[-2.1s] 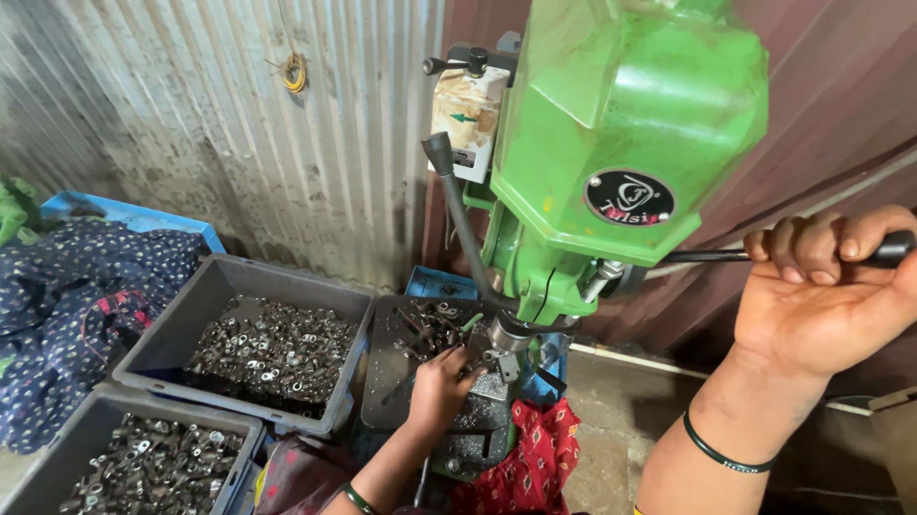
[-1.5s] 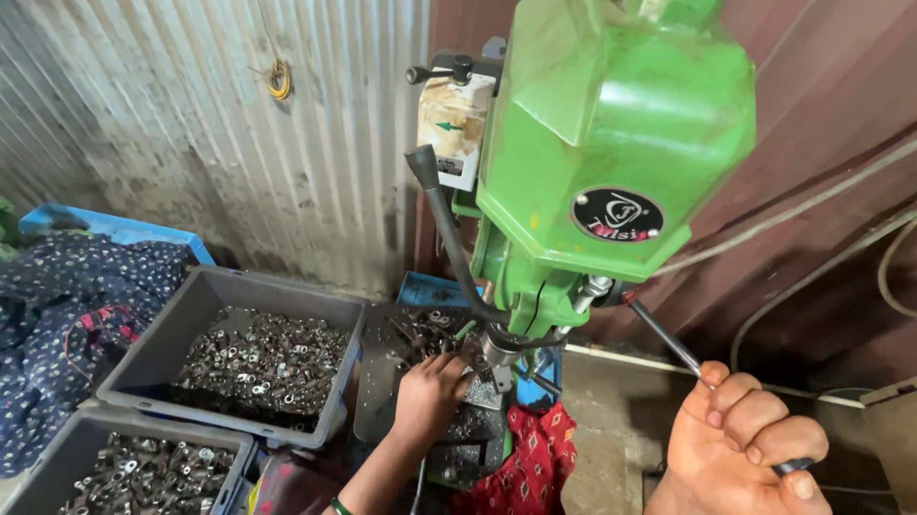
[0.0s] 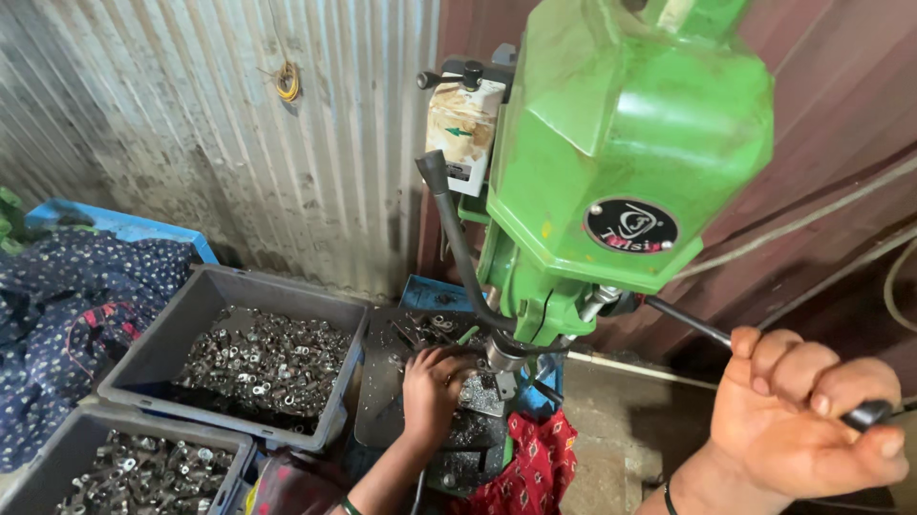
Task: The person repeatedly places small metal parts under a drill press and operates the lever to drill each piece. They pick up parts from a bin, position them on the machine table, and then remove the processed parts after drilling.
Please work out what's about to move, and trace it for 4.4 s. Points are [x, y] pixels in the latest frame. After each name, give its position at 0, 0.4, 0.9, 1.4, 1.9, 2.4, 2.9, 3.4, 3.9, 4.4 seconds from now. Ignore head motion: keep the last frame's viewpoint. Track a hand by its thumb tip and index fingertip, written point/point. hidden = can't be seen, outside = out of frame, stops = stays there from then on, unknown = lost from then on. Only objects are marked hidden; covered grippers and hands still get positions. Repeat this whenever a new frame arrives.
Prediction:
drill press feed lever: [722, 338] [697, 377] [745, 292] [743, 273] [740, 274] [717, 326] [695, 378] [740, 290] [734, 284] [694, 373]
small metal part: [474, 366] [471, 368] [457, 360] hidden hidden hidden hidden hidden hidden hidden
small metal part: hidden hidden hidden hidden [433, 372] [465, 371] [464, 375] [466, 368] [471, 375] [467, 367]
left hand: [467, 374]/[470, 362] [466, 376]/[470, 363] [458, 371]/[455, 356] [405, 367]/[402, 347] [448, 378]/[444, 357] [472, 374]/[469, 357] [468, 379]/[469, 366] [467, 365]/[460, 366] [469, 386]/[465, 372] [466, 376]/[465, 362]
right hand: [905, 445]/[817, 412] [809, 491]/[765, 469] outside/[837, 337] outside/[852, 284] outside/[846, 290] [887, 408]/[803, 395] [807, 498]/[758, 474] outside/[833, 328] outside/[832, 319] [819, 492]/[767, 470]

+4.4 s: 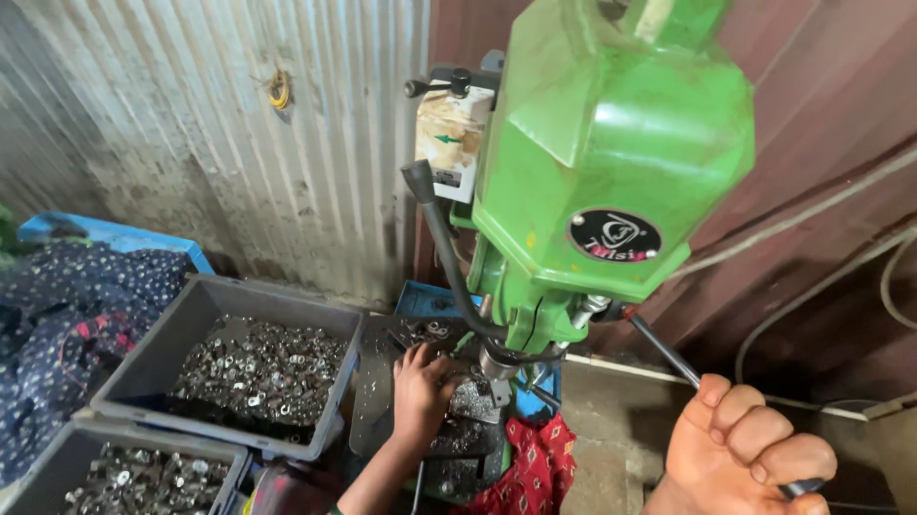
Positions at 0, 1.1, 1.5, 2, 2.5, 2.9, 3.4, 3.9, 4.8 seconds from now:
drill press feed lever: [691, 375] [731, 255] [732, 253] [728, 260] [717, 322] [688, 379] [731, 269] [728, 262] [694, 379]
small metal part: hidden hidden [433, 318] [469, 376] [469, 380] [463, 375] [470, 369] [475, 373] [472, 377]
left hand: [463, 380]/[462, 367] [407, 344]/[396, 320] [442, 323]/[440, 306] [474, 382]/[466, 366] [481, 381]/[468, 364] [469, 376]/[446, 343] [467, 361]/[463, 373] [474, 383]/[467, 370] [472, 384]/[468, 369]
right hand: [817, 493]/[765, 472] outside/[820, 271] outside/[820, 263] outside/[820, 273] outside/[822, 378] [806, 502]/[752, 471] outside/[820, 303] outside/[820, 280] [805, 487]/[758, 465]

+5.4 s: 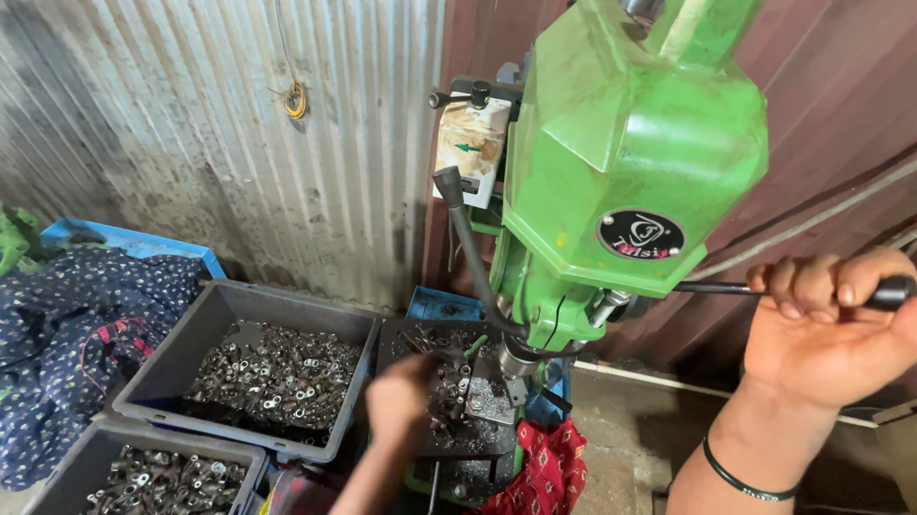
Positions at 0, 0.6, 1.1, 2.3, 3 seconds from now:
drill press feed lever: [748, 289] [735, 282] [727, 286] [710, 371] [739, 292]
small metal part: hidden hidden [445, 383] [468, 388] [474, 387]
left hand: [428, 372]/[437, 357] [419, 330]/[423, 312] [459, 385]/[452, 369] [477, 384]/[473, 380] [476, 396]/[472, 384]
right hand: outside/[831, 331] outside/[816, 314] outside/[809, 320] [868, 489]/[793, 449] outside/[845, 319]

